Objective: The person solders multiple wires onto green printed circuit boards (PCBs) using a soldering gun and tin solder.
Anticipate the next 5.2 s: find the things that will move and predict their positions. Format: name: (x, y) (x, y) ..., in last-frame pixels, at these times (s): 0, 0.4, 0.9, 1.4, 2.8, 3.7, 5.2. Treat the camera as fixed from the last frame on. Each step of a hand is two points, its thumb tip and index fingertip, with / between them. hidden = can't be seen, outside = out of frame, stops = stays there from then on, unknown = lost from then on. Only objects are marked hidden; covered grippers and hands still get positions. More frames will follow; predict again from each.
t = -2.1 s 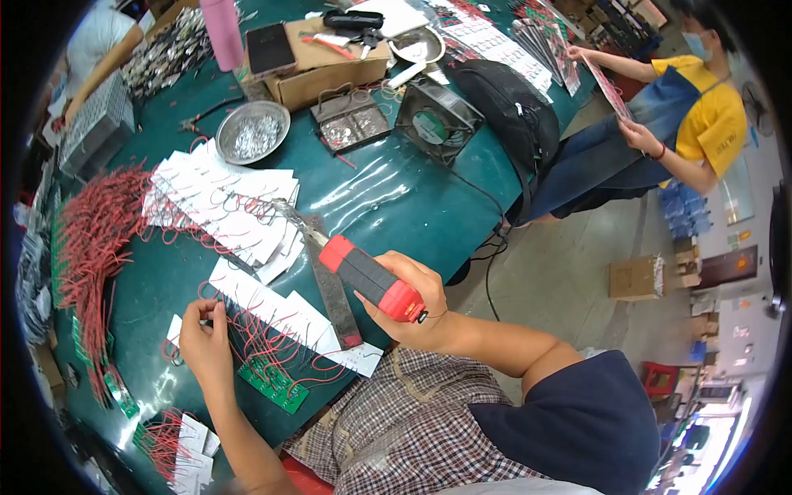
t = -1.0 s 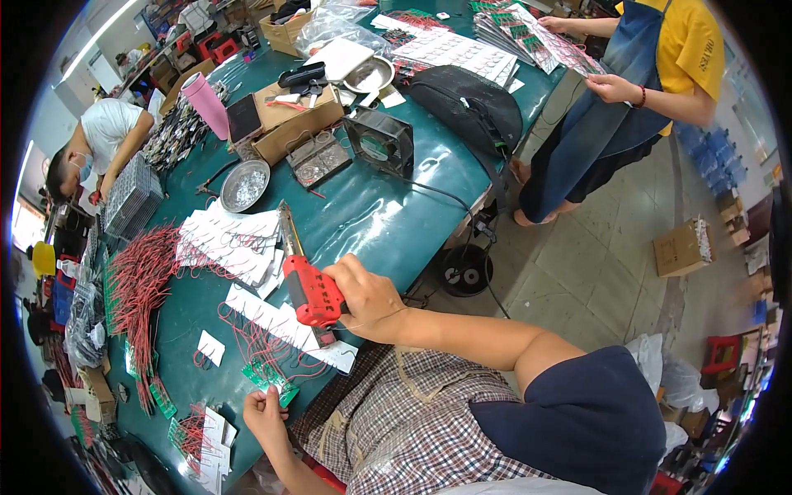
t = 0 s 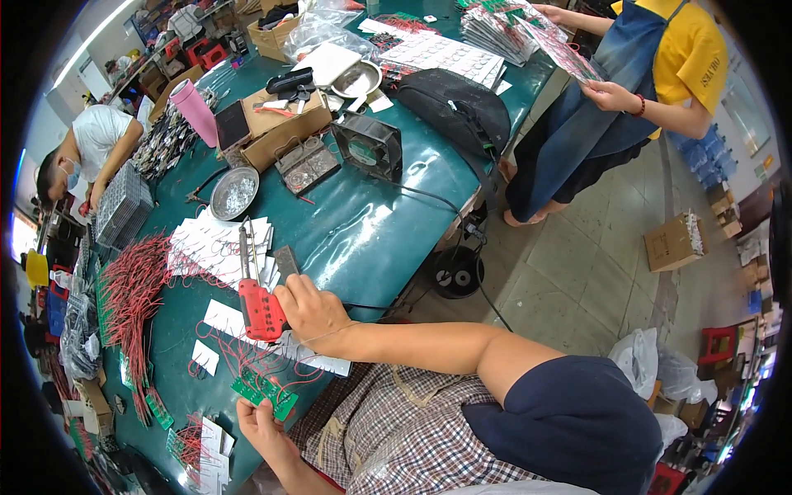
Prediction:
red soldering gun: (260, 307) (262, 304) (283, 298) (336, 253) (355, 243) stops
green PCB wired to narrow white LED strip: (269, 360) (258, 383) (210, 400) (209, 408) (190, 417) (183, 412) (143, 354)
left hand: (263, 399)/(260, 398) (243, 416)/(234, 399) (211, 455)/(186, 422) (206, 464)/(179, 434) (182, 461)/(165, 439) (175, 457)/(163, 436) (129, 416)/(118, 395)
right hand: (292, 309)/(285, 294) (294, 305)/(286, 289) (312, 322)/(300, 284) (323, 290)/(322, 271) (347, 268)/(336, 261) (346, 268)/(336, 259) (350, 257)/(333, 255)

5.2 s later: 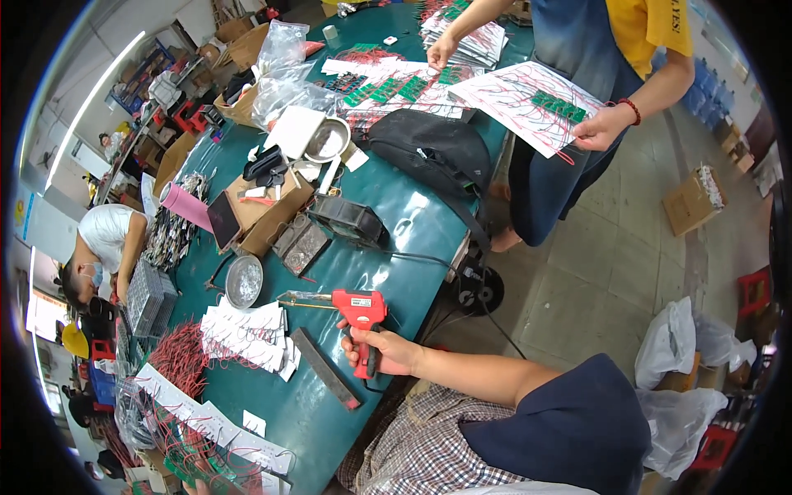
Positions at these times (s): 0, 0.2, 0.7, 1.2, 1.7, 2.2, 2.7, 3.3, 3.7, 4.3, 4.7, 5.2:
red soldering gun: (359, 311) (360, 311) (361, 310) (362, 310) (363, 308) (361, 308) (359, 308) (360, 314) (369, 297) (360, 282) stops
green PCB wired to narrow white LED strip: (202, 439) (202, 434) (199, 429) (206, 433) (217, 440) (217, 447) (217, 451) (215, 430) (224, 444) (247, 462) (232, 446) (238, 438)
left hand: (199, 483)/(187, 468) (202, 480)/(190, 466) (198, 476)/(185, 454) (203, 472)/(191, 456) (215, 476)/(203, 462) (217, 480)/(206, 465) (214, 488)/(203, 472) (204, 478)/(189, 463) (220, 494)/(206, 475) outside/(229, 487) (229, 490)/(213, 471) (223, 489)/(215, 470)

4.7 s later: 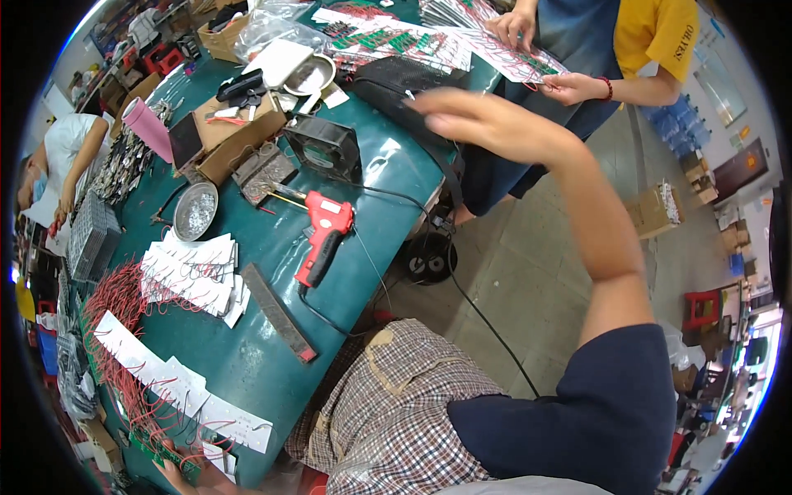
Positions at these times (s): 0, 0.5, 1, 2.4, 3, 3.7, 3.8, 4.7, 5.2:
green PCB wired to narrow white LED strip: (170, 407) (176, 398) (180, 411) (180, 404) (181, 411) (181, 413) (179, 414) (182, 415) (186, 420)
large white LED panel with wired green PCB: (509, 57) (509, 57) (509, 57) (516, 76) stops
left hand: (169, 465)/(150, 439) (163, 463)/(153, 439) (178, 477)/(155, 450) (178, 459)/(155, 432) (198, 469)/(169, 459) (177, 465)/(163, 444) (179, 466)/(164, 444) (183, 467)/(166, 446) (188, 470)/(174, 455)
right hand: (437, 125)/(418, 109) (459, 161)/(457, 155) (363, 212)/(360, 196) (505, 47)/(497, 38) (454, 132)/(461, 91) (471, 122)/(475, 107) (469, 119)/(473, 113) (455, 180)/(458, 143) (474, 127)/(484, 107)

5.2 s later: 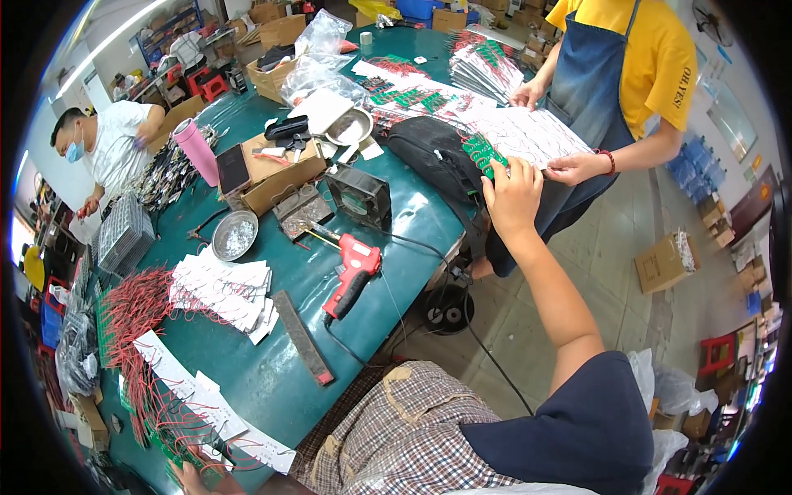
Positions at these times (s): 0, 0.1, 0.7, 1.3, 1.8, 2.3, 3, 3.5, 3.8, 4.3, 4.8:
green PCB wired to narrow white LED strip: (194, 418) (195, 420) (198, 418) (197, 428) (185, 410) (193, 385) (269, 357) (268, 353) (269, 356) (194, 420) (204, 479)
left hand: (185, 462)/(174, 448) (186, 465)/(176, 451) (187, 460)/(178, 449) (188, 472)/(181, 456) (172, 464)/(173, 445) (182, 439)/(178, 423) (243, 408)/(228, 393) (231, 416)/(231, 407) (239, 417)/(236, 404) (182, 454)/(171, 437) (172, 476)/(160, 477)
right hand: (487, 181)/(495, 162) (486, 183)/(495, 162) (416, 314)/(412, 303) (380, 368)/(395, 364) (368, 367)/(389, 368) (374, 367)/(394, 368) (291, 363)/(281, 355) (290, 365)/(285, 341) (290, 371)/(285, 344) (286, 378)/(277, 349) (305, 362)/(297, 347)

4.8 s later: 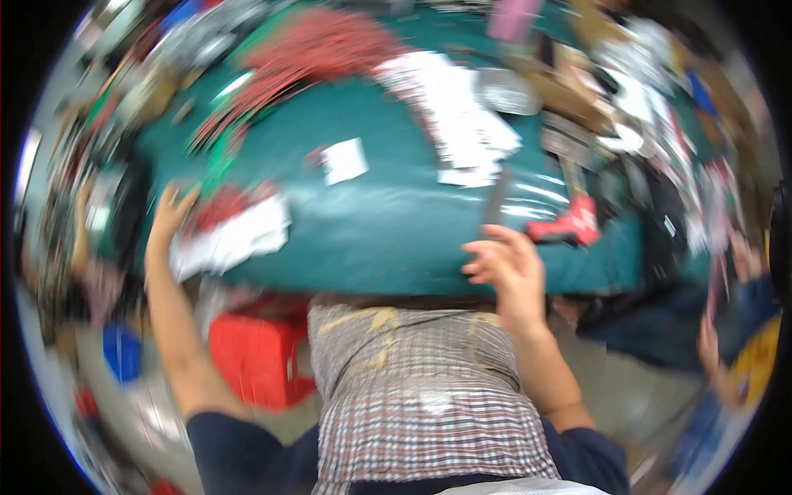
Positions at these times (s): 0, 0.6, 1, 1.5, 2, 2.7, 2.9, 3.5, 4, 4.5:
large white LED panel with wired green PCB: (715, 287) (715, 287) (715, 287) (732, 268) (657, 186) (518, 182) (515, 190) (527, 196) (547, 197) (554, 199)
left hand: (192, 195)/(178, 185) (170, 174)/(161, 166) (248, 136)/(237, 109) (303, 163)/(298, 130) (424, 221)/(427, 175) (442, 236)/(410, 186) (434, 233)/(404, 182) (378, 203)/(398, 197) (385, 208)/(409, 208) (393, 212)/(413, 211)
right hand: (488, 249)/(488, 229) (644, 274)/(636, 268) (707, 308)/(697, 295) (710, 280)/(711, 272) (618, 227)/(617, 215) (483, 243)/(480, 222) (484, 251)/(483, 236) (486, 250)/(481, 245) (497, 244)/(490, 243) (499, 247)/(494, 242)

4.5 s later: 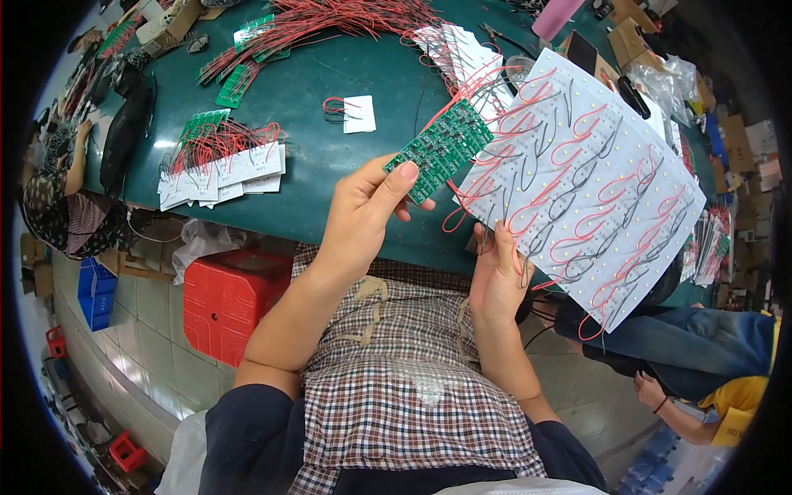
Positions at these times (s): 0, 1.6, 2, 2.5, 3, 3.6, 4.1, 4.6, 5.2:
large white LED panel with wired green PCB: (578, 186) (574, 171) (574, 168) (578, 170) (592, 179) (646, 178) hidden hidden hidden
left hand: (408, 164)/(427, 169) (469, 257)/(473, 246) (494, 266)/(500, 256) (514, 281)/(525, 268) (518, 291)/(530, 277) (535, 290)/(535, 262) (516, 217)/(511, 206) (419, 200)/(415, 203) (384, 197)/(373, 222)
right hand: (505, 227)/(501, 220) (509, 233)/(501, 219) (506, 234)/(499, 226) (505, 245)/(490, 228) (516, 253)/(496, 239) (544, 230)/(534, 220) (666, 255)/(652, 237) (559, 252)/(541, 270) (519, 255)/(521, 278)

